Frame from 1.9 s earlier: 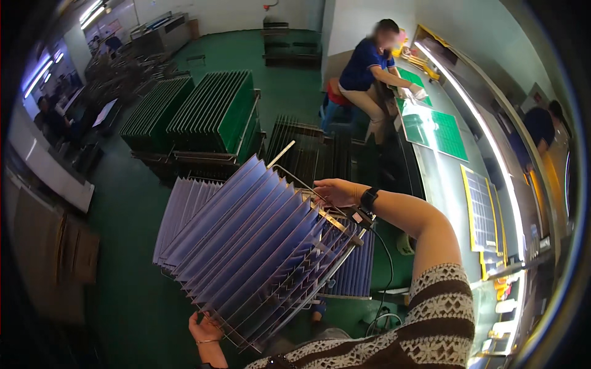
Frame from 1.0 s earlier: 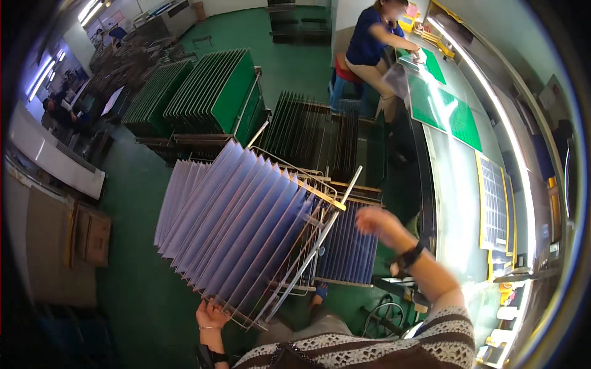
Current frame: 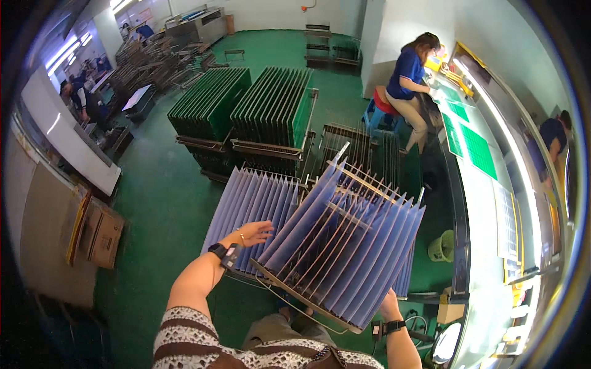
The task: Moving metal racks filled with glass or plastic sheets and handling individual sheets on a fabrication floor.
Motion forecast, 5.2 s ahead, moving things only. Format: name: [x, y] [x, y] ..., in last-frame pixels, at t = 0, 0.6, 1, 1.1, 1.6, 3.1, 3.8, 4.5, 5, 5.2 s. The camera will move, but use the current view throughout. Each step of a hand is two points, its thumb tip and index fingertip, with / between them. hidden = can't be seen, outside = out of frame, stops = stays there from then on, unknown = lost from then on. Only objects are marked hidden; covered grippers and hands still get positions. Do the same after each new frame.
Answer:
metal rack of lavender sheets: [342, 247] [346, 249] [336, 245] [309, 233] [235, 208] [245, 207] stops
metal rack of lavender sheets: hidden hidden hidden hidden [343, 238] [343, 238] [343, 238] [343, 240] [377, 242] [404, 243]
left hand: [265, 222]/[270, 225] [299, 216]/[301, 227] [274, 217]/[276, 227] [255, 209]/[260, 218] [179, 204]/[191, 212] [180, 283]/[186, 287] [297, 239]/[290, 238] [296, 235]/[301, 239] [319, 246]/[325, 250] [350, 248]/[353, 249]
right hand: [381, 286]/[377, 283] [382, 291]/[377, 287] [377, 292]/[370, 289] [367, 279]/[359, 276] [295, 236]/[295, 241] [350, 258]/[347, 254] [372, 271]/[373, 271] [368, 273]/[367, 272] [397, 277]/[392, 275] [420, 276]/[416, 273]

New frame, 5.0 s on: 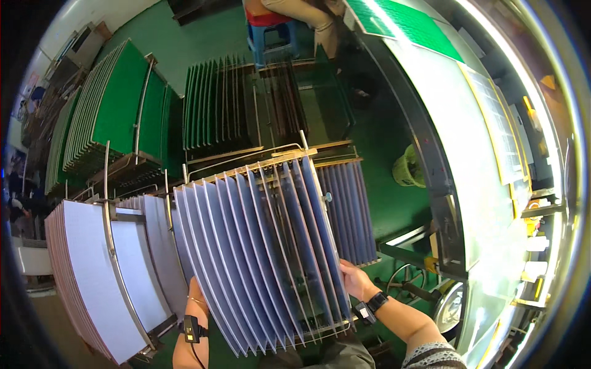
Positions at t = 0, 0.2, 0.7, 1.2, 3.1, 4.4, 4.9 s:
metal rack of lavender sheets: [102, 277] [102, 277] [102, 277] [102, 277] [102, 277] [117, 299] [190, 311]
metal rack of lavender sheets: [263, 254] [313, 239] [355, 219] [354, 220] [363, 227] stops
left hand: [202, 270]/[215, 269] [246, 253]/[254, 251] [285, 227]/[296, 228] [282, 261]/[291, 262] [94, 333]/[101, 330] [98, 317]/[105, 316] [149, 317]/[155, 317]
right hand: [341, 264]/[334, 260] [379, 249]/[373, 245] [431, 239]/[418, 237] [386, 293]/[384, 287] [176, 299]/[178, 290] [188, 312]/[182, 313] [306, 332]/[287, 327]

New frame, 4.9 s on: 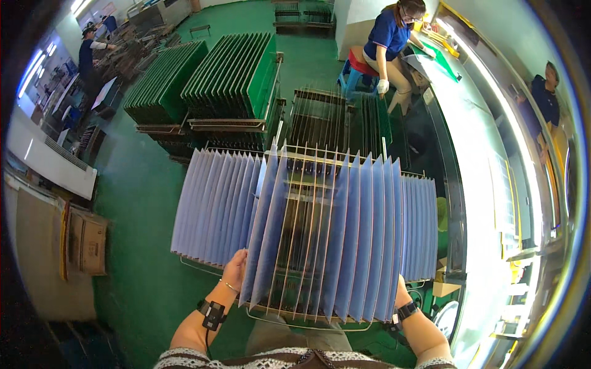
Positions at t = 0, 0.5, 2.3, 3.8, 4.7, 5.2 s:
metal rack of lavender sheets: [323, 238] [324, 224] [320, 219] stops
round metal stool: [446, 318] [446, 318] [446, 318] [415, 314] [374, 319] [374, 319]
left hand: [244, 251]/[252, 252] [264, 238]/[270, 239] [232, 296]/[239, 300] [290, 298]/[283, 295] [363, 231]/[353, 233] [364, 219]/[358, 219]
right hand: [388, 267]/[376, 264] [369, 250]/[365, 249] [378, 341]/[373, 341] [394, 323]/[390, 318] [374, 353]/[368, 351] [367, 361]/[364, 360]

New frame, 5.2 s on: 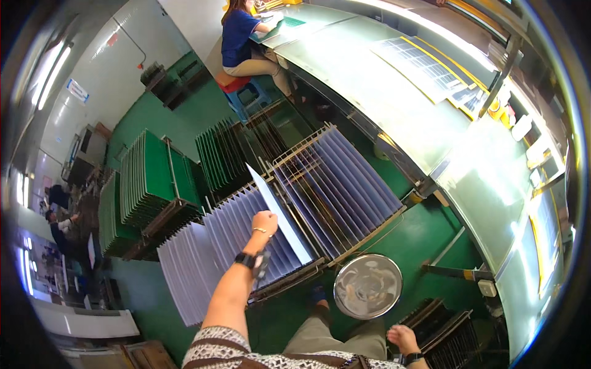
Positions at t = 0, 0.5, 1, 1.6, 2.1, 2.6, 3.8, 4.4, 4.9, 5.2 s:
lavender sheet with copper edge: [280, 217] [256, 238] [232, 245] [237, 230] [329, 230] [456, 179] [462, 229] [455, 228] stops
left hand: [274, 215]/[272, 218] [212, 289]/[213, 307] [213, 319]/[220, 333] [225, 327]/[232, 332] [271, 302]/[270, 312] [410, 223]/[415, 229] [443, 248]/[437, 244] [442, 245]/[435, 243] [437, 249]/[429, 243] [441, 253]/[431, 247]
right hand: [398, 327]/[394, 328] [331, 283]/[321, 276] [328, 275]/[317, 265] [338, 280]/[329, 271] [397, 285]/[389, 270] [469, 253]/[462, 245] [482, 281]/[471, 278] [477, 280]/[466, 280] [480, 277]/[467, 277] [479, 276]/[467, 276]

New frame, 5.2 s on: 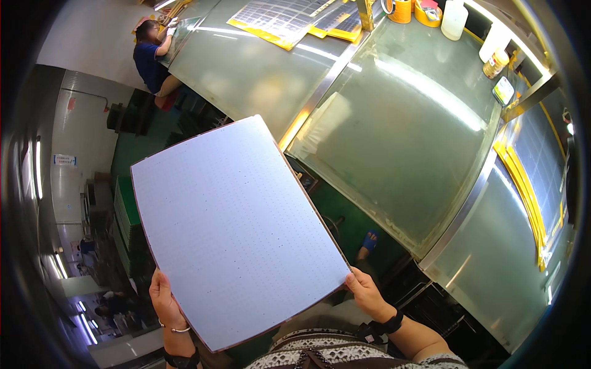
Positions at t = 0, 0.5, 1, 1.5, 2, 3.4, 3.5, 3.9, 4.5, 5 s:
lavender sheet with copper edge: [236, 234] [282, 211] [123, 225] [157, 216] [186, 220] [188, 214] [188, 214] [188, 212] [201, 215] [201, 215]
left hand: [159, 273]/[170, 265] [227, 253]/[238, 245] [130, 278]/[133, 274] [154, 251]/[156, 250] [182, 242]/[187, 242] [179, 227]/[185, 230] [179, 228]/[186, 231] [179, 226]/[185, 229] [272, 261]/[274, 266] [317, 238]/[315, 234]
right hand: [350, 274]/[336, 270] [386, 261]/[377, 255] [322, 236]/[316, 224] [349, 162]/[349, 161] [346, 176]/[349, 177] [330, 165]/[332, 166] [329, 165]/[332, 166] [328, 164]/[330, 165] [345, 172]/[346, 173] [401, 213]/[398, 209]

